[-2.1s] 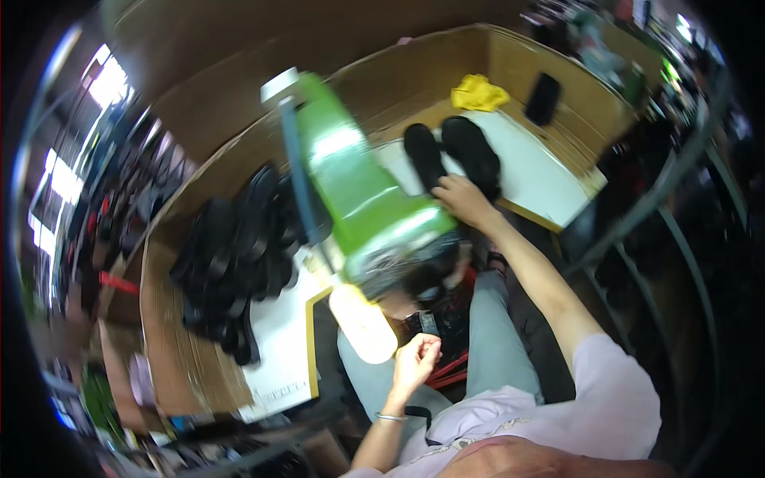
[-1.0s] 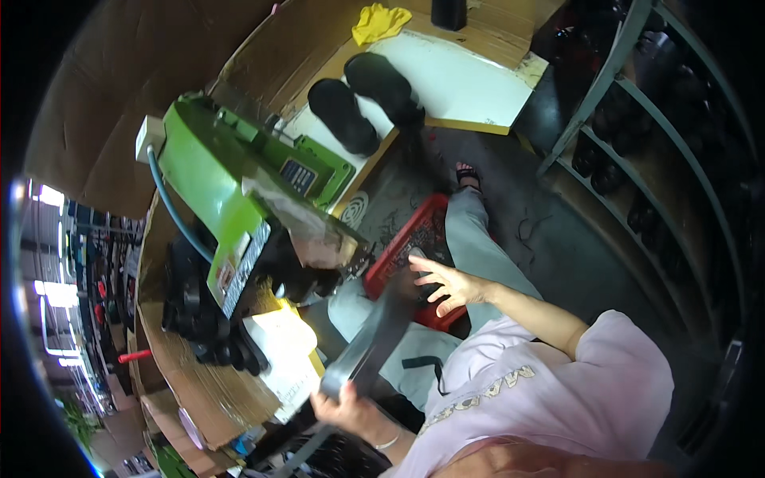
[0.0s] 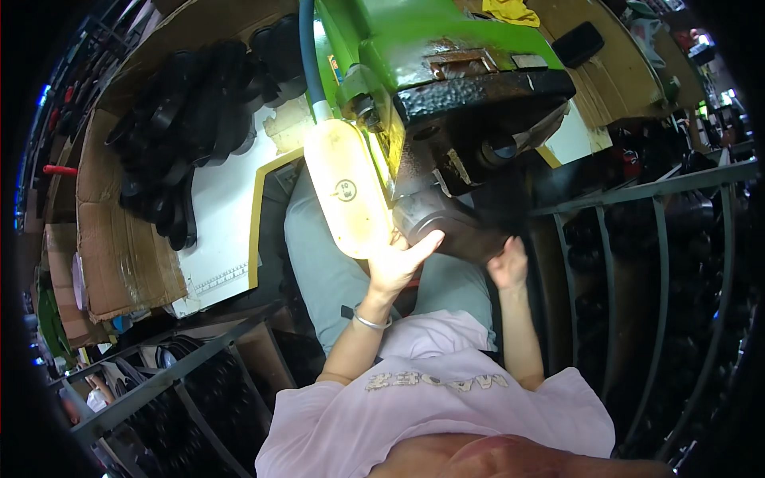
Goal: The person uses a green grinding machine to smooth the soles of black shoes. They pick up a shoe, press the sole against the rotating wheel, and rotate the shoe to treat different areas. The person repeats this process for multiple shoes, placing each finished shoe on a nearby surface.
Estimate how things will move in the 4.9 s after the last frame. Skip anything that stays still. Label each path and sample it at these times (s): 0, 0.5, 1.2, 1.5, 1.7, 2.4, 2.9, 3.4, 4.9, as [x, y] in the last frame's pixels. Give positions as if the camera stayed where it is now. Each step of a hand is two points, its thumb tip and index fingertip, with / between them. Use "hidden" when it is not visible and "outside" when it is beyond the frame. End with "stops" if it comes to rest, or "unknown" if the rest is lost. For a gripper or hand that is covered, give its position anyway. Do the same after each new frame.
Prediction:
black shoe sole: [452, 229] [460, 206] [486, 190] [454, 199] [454, 201] [446, 205] [394, 234] [467, 187] [402, 226]
left hand: [436, 237]/[424, 209] [416, 239]/[391, 209] [436, 223]/[421, 199] [366, 230]/[364, 214] [350, 219]/[359, 223] [395, 230]/[360, 211] [331, 251]/[311, 228] [431, 229]/[394, 208] [355, 246]/[330, 224]
right hand: [508, 237]/[504, 225] [524, 145]/[523, 126] [554, 146]/[557, 132] [519, 160]/[528, 135] [523, 176]/[536, 147] [515, 143]/[518, 128] [465, 183]/[473, 166] [539, 138]/[541, 126] [451, 194]/[459, 175]

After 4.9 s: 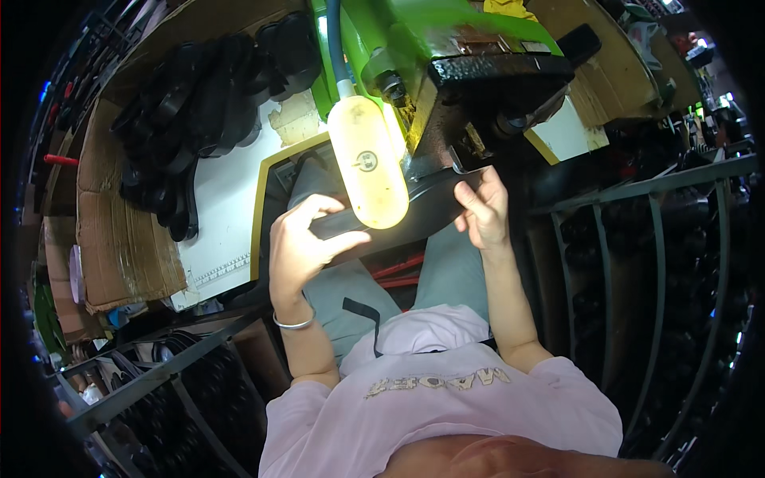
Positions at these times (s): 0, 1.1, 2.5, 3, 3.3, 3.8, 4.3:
black shoe sole: [409, 215] [404, 216] [449, 214] [448, 199] [444, 199] [475, 180] [455, 189]
left hand: [363, 233]/[338, 210] [386, 227]/[375, 209] [427, 209]/[413, 189] [389, 218]/[373, 197] [389, 231]/[376, 210] [424, 197]/[409, 202] [394, 219]/[386, 204]
right hand: [457, 184]/[464, 167] [427, 205]/[438, 186] [493, 245]/[496, 230] [503, 191]/[512, 163] [501, 201]/[512, 163] [531, 163]/[535, 135] [505, 185]/[518, 142]

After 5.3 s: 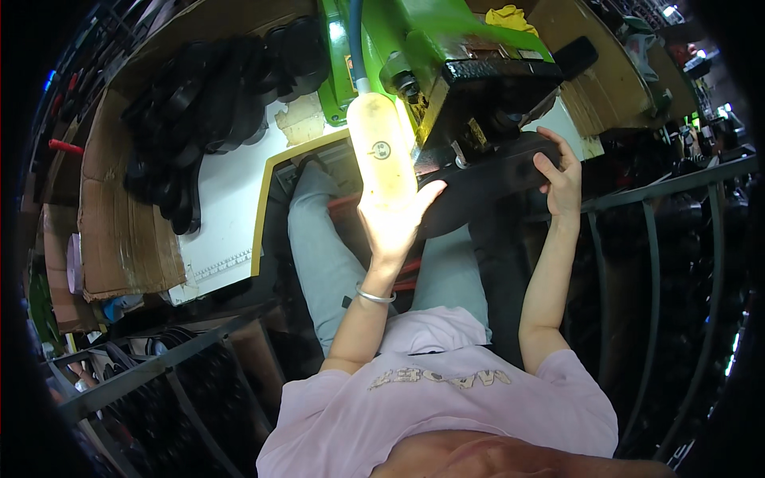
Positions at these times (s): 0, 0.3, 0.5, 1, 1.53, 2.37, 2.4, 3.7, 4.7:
black shoe sole: [478, 182] [461, 187] [466, 188] [448, 194] [456, 179] [411, 209] [413, 210] [413, 205] [413, 224]
left hand: [440, 186]/[408, 186] [406, 206]/[380, 193] [409, 206]/[394, 204] [391, 211]/[377, 205] [422, 201]/[401, 193] [367, 230]/[350, 220] [366, 232]/[350, 222] [395, 230]/[373, 208] [389, 218]/[390, 209]
right hand: [535, 156]/[538, 131] [513, 168]/[520, 137] [515, 176]/[528, 139] [492, 175]/[506, 136] [493, 176]/[512, 136] [441, 209]/[463, 162] [438, 211]/[461, 164] [426, 215]/[452, 168] [418, 245]/[452, 190]

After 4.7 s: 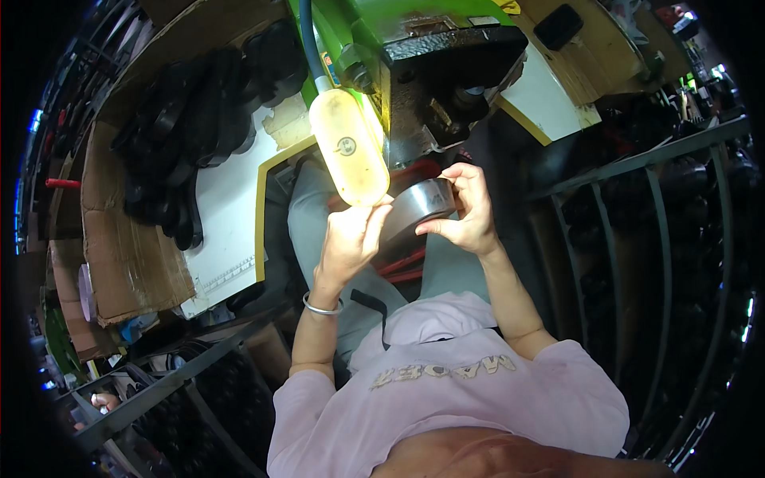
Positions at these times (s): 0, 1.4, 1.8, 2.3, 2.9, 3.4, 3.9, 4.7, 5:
black shoe sole: [409, 213] [418, 33] hidden hidden hidden hidden hidden hidden hidden
black shoe sole: hidden hidden [264, 48] [329, 248] [428, 220] [465, 177] [449, 173] [408, 200] [418, 191]
left hand: [384, 209]/[384, 200] [338, 179]/[335, 174] [286, 92]/[287, 66] [316, 249]/[289, 230] [436, 206]/[426, 182] [421, 209]/[398, 185] [415, 226]/[386, 192] [351, 249]/[328, 227] [362, 228]/[339, 202]
right hand: [416, 233]/[444, 174] [424, 75]/[428, 56] [454, 138]/[459, 122] [422, 242]/[412, 179] [432, 280]/[424, 255] [524, 145]/[528, 126] [510, 130]/[518, 106] [464, 158]/[475, 131] [480, 148]/[488, 124]

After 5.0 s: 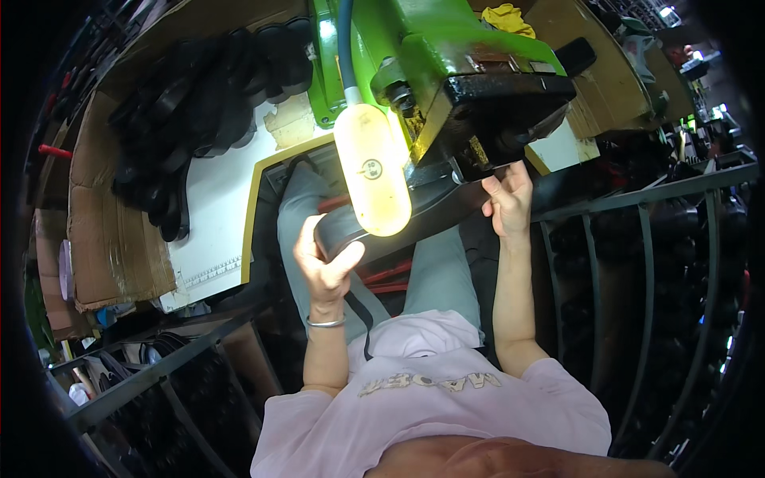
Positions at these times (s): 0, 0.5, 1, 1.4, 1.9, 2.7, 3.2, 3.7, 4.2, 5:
black shoe sole: [418, 212] [384, 233] [417, 204] [395, 225] [408, 224] [394, 235] [426, 212] [445, 219] [432, 207] [457, 214]
left hand: [359, 244]/[337, 215] [325, 266]/[305, 245] [410, 212]/[384, 204] [377, 228]/[362, 211] [404, 209]/[395, 206] [382, 220]/[373, 224] [429, 214]/[421, 205] [410, 217]/[397, 200] [368, 231]/[353, 217] [354, 202]/[368, 210]
right hand: [484, 175]/[494, 151] [430, 207]/[445, 183] [462, 183]/[472, 169] [423, 204]/[435, 186] [451, 189]/[459, 178] [419, 211]/[429, 197] [420, 247]/[424, 219] [496, 238]/[502, 223] [488, 206]/[499, 174] [517, 220]/[536, 180]

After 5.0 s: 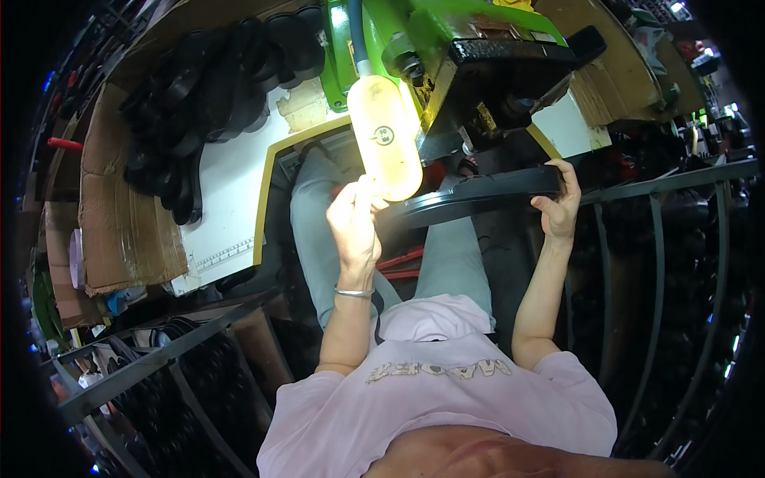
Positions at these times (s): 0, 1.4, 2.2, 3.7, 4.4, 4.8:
black shoe sole: [469, 195] [486, 167] [477, 166] [443, 183] [454, 189] [450, 196]
left hand: [366, 183]/[379, 190] [430, 180]/[416, 179] [426, 190]/[409, 185] [406, 200]/[387, 190] [406, 200]/[406, 196] [387, 205]/[386, 199]
right hand: [529, 202]/[546, 163] [535, 158]/[544, 129] [518, 162]/[530, 123] [474, 174]/[488, 126] [472, 204]/[492, 157] [479, 206]/[502, 158]

